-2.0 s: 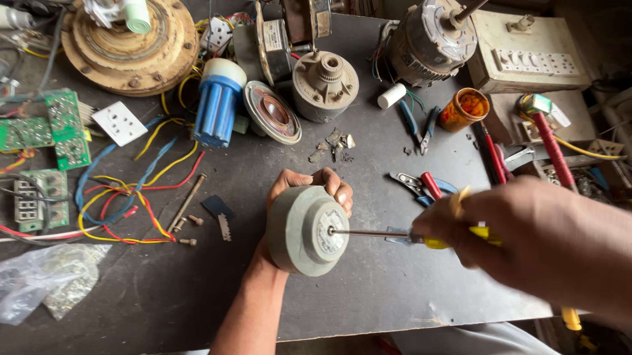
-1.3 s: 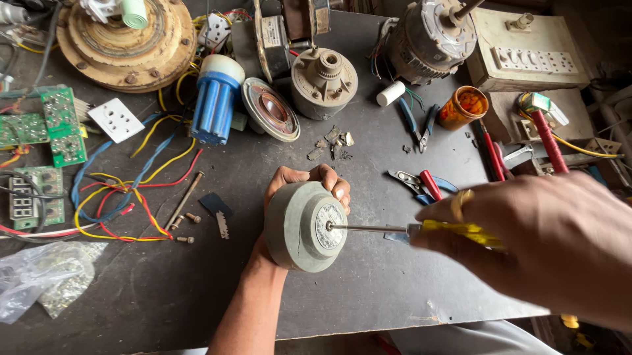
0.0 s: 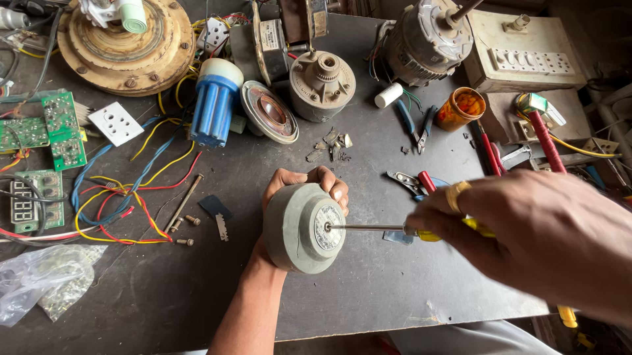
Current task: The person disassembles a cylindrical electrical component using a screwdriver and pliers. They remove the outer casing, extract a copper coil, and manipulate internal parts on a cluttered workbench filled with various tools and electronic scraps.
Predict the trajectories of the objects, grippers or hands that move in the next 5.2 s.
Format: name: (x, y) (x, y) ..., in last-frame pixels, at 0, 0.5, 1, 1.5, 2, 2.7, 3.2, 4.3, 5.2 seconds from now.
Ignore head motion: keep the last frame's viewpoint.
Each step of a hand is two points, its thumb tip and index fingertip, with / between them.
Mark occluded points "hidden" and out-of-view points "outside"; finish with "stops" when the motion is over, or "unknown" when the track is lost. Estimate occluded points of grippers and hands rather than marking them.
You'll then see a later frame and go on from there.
right hand: (424, 240)/(421, 217) (433, 238)/(431, 224) (419, 250)/(414, 213) (438, 256)/(425, 230) (448, 252)/(419, 221) (446, 251)/(416, 216) (448, 261)/(411, 229) (448, 234)/(428, 215) (424, 261)/(390, 222)

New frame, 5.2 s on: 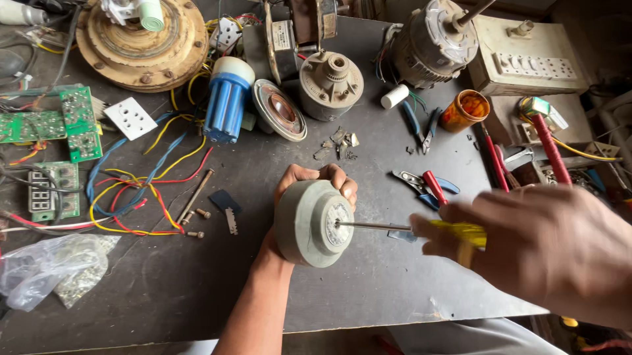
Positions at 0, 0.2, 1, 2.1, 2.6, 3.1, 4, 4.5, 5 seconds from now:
gray cylindrical driver housing: (314, 223) (312, 224) (309, 225) (310, 229) (310, 230) (303, 224) (334, 224) (335, 222) (334, 215)
yellow-handled screwdriver: (415, 229) (409, 234) (405, 234) (406, 235) (413, 233) (547, 243) (380, 205) (395, 206) (381, 209)
left hand: (312, 171)/(333, 187) (313, 172)/(333, 186) (309, 174)/(329, 187) (308, 178)/(327, 189) (306, 178)/(325, 190) (295, 173)/(315, 184) (322, 149)/(306, 181) (327, 253)/(323, 190) (332, 243)/(321, 180)
right hand: (430, 255)/(397, 218) (448, 266)/(410, 228) (444, 266)/(403, 224) (447, 268)/(410, 231) (409, 257)/(410, 239) (458, 214)/(462, 212) (378, 199)/(366, 218) (373, 225)/(378, 225) (365, 221)/(391, 205)

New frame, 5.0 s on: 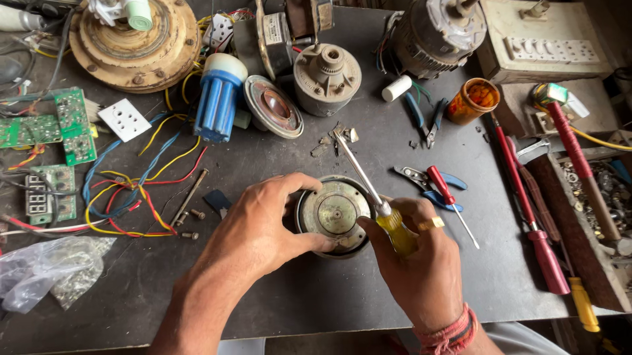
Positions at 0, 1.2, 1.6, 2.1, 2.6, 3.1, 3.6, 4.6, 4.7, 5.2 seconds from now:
gray cylindrical driver housing: (334, 217) (336, 219) (336, 217) (341, 216) (338, 218) (337, 217) (336, 217) (307, 209) (303, 210) (321, 216)
yellow-handled screwdriver: (383, 210) (391, 202) (389, 206) (414, 187) (408, 193) (399, 201) (389, 211) (398, 202) (416, 195) (448, 211)
left hand: (331, 247)/(320, 181) (331, 248)/(319, 182) (329, 242)/(321, 179) (344, 274)/(318, 155) (335, 277)/(322, 169) (336, 265)/(320, 175) (346, 286)/(322, 151) (263, 180)/(309, 163) (257, 182)/(306, 165) (290, 182)/(334, 172)
right hand: (366, 223)/(394, 207) (363, 226)/(379, 205) (365, 234)/(389, 214) (402, 210)/(426, 205) (333, 253)/(340, 184) (330, 251)/(350, 172) (359, 221)/(373, 161) (409, 220)/(417, 207) (424, 215)/(430, 204) (461, 242)/(442, 196)

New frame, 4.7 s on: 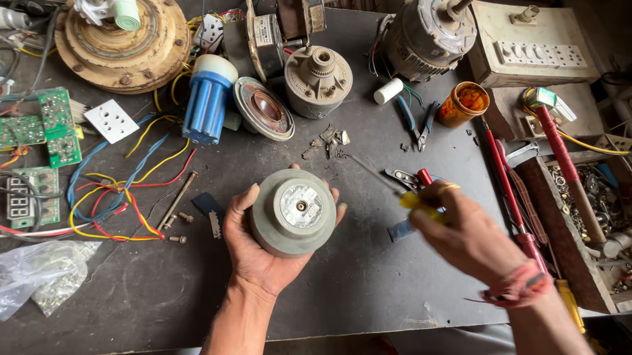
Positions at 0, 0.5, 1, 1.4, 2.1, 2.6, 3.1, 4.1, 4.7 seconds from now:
gray cylindrical driver housing: (293, 212) (312, 219) (312, 219) (313, 219) (317, 222) (318, 217) (324, 216) (317, 224) (317, 223)
yellow-handled screwdriver: (405, 197) (434, 212) (413, 212) (413, 214) (393, 225) (401, 224) (411, 219) (394, 225) (394, 219)
left hand: (248, 185)/(296, 168) (281, 185)/(324, 175) (283, 186)/(323, 175) (284, 185)/(325, 177) (298, 199)/(333, 182) (269, 170)/(329, 176) (291, 165)/(329, 172) (298, 181)/(326, 184) (297, 181)/(326, 185)
right hand: (412, 216)/(419, 206) (446, 242)/(428, 198) (431, 243)/(412, 198) (439, 243)/(417, 200) (452, 241)/(402, 209) (460, 244)/(420, 213) (467, 236)/(429, 212) (459, 241)/(401, 211) (419, 236)/(459, 237)

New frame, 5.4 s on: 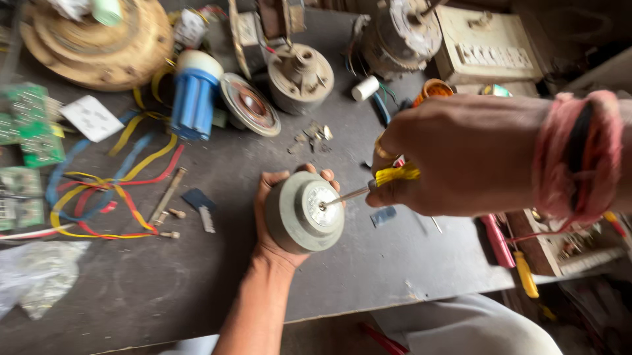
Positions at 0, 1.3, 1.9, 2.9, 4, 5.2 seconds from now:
gray cylindrical driver housing: (305, 212) (351, 200) (338, 203) (339, 214) (345, 207) (352, 189)
yellow-handled screwdriver: (375, 183) (389, 188) stops
left hand: (281, 172)/(309, 173) (291, 157)/(290, 179) (303, 154)/(306, 165) (307, 180)/(304, 187) (307, 220)/(288, 184) (285, 163)/(274, 170)
right hand: (382, 208)/(403, 183) (353, 191)/(331, 203) (345, 205)/(341, 218) (335, 202)/(338, 188) (345, 202)/(338, 182) (336, 188)/(342, 177)

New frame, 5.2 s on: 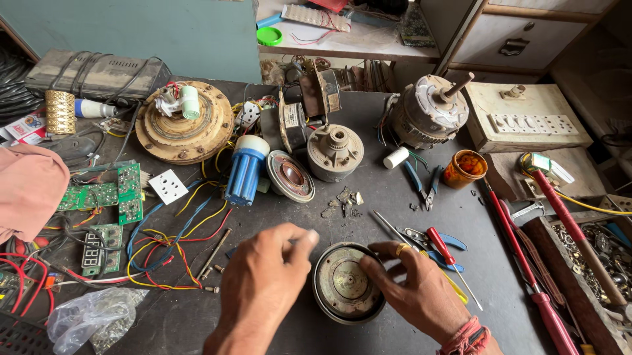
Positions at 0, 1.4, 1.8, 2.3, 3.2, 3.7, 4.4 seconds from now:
gray cylindrical driver housing: (350, 282) (372, 295) stops
round metal plate with copper-brown dome: (290, 177) (320, 187) (350, 229) (350, 225) (363, 253) (351, 257) (343, 244)
left hand: (311, 238)/(302, 242) (279, 214)/(298, 197) (306, 246)/(311, 210) (329, 232)/(332, 221) (342, 242)/(345, 245) (330, 236)/(336, 239) (320, 229)/(330, 232)
right hand: (360, 263)/(370, 249) (372, 240)/(373, 230) (391, 234)/(371, 229) (385, 240)/(372, 229) (387, 233)/(399, 259) (384, 240)/(375, 250) (385, 244)/(379, 223)

